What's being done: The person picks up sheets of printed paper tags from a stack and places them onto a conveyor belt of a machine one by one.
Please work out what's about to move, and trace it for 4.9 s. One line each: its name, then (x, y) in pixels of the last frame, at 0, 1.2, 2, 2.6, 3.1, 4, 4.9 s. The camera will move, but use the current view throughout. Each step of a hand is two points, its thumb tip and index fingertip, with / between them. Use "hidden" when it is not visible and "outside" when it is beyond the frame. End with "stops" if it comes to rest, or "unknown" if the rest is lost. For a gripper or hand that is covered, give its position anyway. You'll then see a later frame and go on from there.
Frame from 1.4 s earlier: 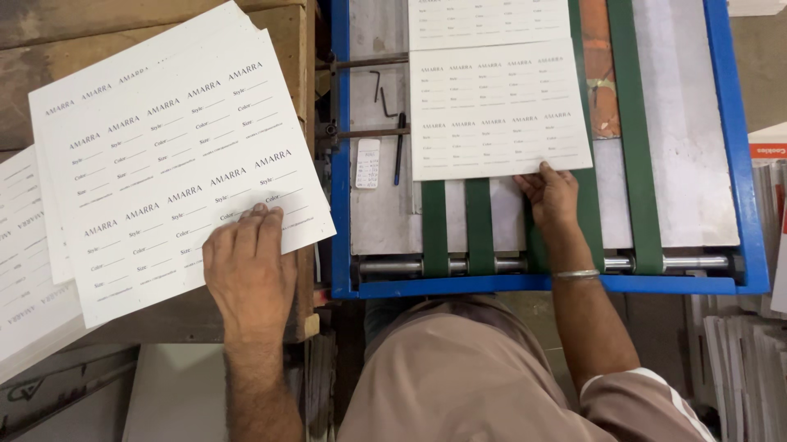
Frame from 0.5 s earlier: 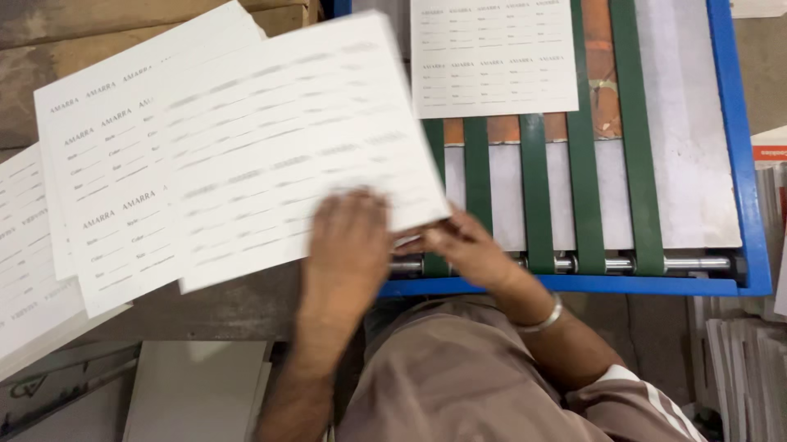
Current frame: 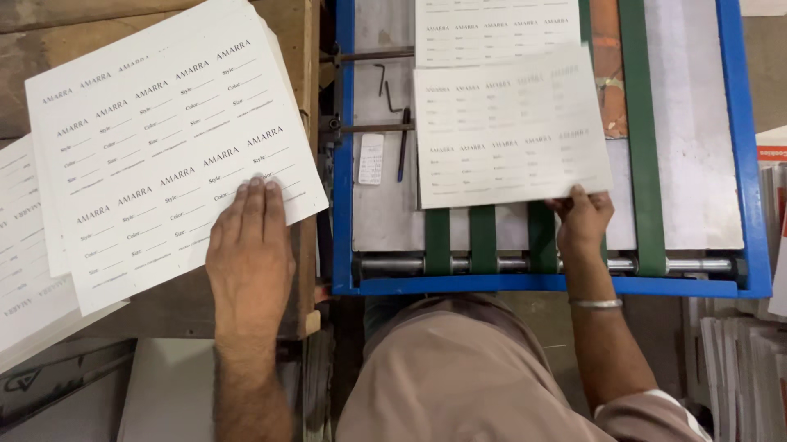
white printed tag sheet: (510, 128) (506, 66) (506, 66) hidden hidden hidden hidden
white printed tag sheet: (182, 168) (322, 142) (503, 144) (503, 84) (503, 84) (503, 84) hidden
white printed tag sheet: hidden (128, 195) (194, 170) (179, 167) (337, 153) (504, 142) (482, 60)
white printed tag sheet: hidden hidden hidden hidden (142, 187) (193, 176) (287, 151)
left hand: (283, 243)/(270, 191) (410, 245)/(392, 196) (285, 220)/(282, 199) (260, 238)/(258, 200) (407, 240)/(387, 197) (283, 225)/(279, 203) (378, 236)/(374, 197)
right hand: (573, 182)/(570, 177) (442, 206)/(430, 193) (555, 204)/(552, 200) (537, 179)/(530, 178) (475, 191)/(462, 175) (577, 198)/(574, 188) (452, 236)/(431, 206)

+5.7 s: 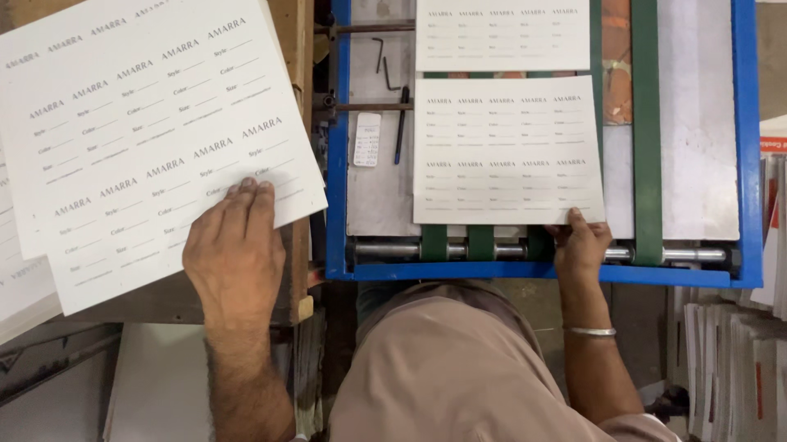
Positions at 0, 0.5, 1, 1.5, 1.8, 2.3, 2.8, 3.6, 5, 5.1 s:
white printed tag sheet: (507, 150) (511, 104) (506, 22) (506, 22) (506, 22) (506, 22) hidden hidden hidden hidden
white printed tag sheet: (168, 161) (180, 162) (261, 147) (479, 113) (517, 148) (512, 119) (503, 85) (503, 85) hidden hidden
white printed tag sheet: hidden hidden (82, 194) (170, 148) (164, 153) (167, 159) (136, 159) (512, 114) (479, 61) (479, 61)
white printed tag sheet: hidden hidden hidden hidden hidden hidden (282, 142) (149, 144) (308, 127) (340, 119)
left hand: (263, 213)/(262, 189) (277, 224)/(269, 196) (351, 234)/(344, 189) (285, 208)/(264, 171) (264, 206)/(262, 184) (264, 212)/(254, 185) (218, 220)/(214, 178) (258, 198)/(251, 174) (431, 235)/(408, 175) (396, 221)/(366, 164)
right hand: (575, 208)/(576, 203) (564, 160)/(556, 158) (468, 219)/(451, 193) (567, 162)/(572, 153) (583, 203)/(589, 193) (569, 172)/(565, 164) (520, 181)/(513, 174) (590, 171)/(594, 167) (438, 188)/(422, 169) (478, 173)/(470, 158)

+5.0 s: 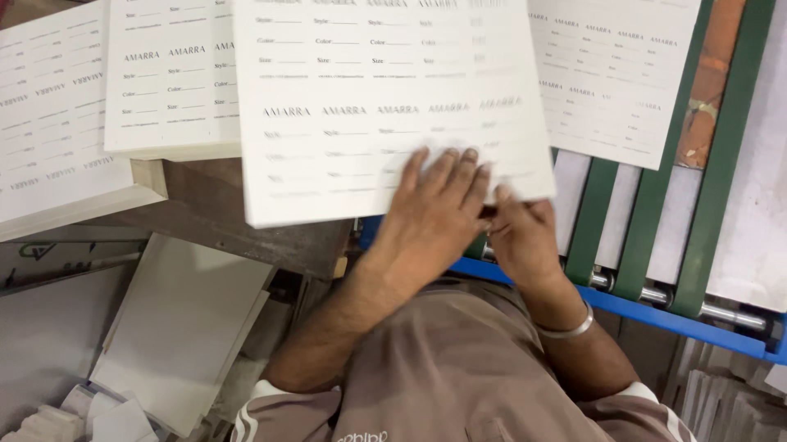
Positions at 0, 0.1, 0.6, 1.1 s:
white printed tag sheet: (391, 96) (422, 96) (586, 175) (571, 148)
white printed tag sheet: (178, 55) (178, 55) (243, 51) (251, 44)
left hand: (485, 229)/(480, 165) (454, 208)/(440, 144) (353, 122)/(373, 96) (328, 130)/(321, 112)
right hand: (502, 185)/(490, 164) (542, 181)/(537, 165) (642, 241)/(651, 229) (618, 220)/(617, 211)

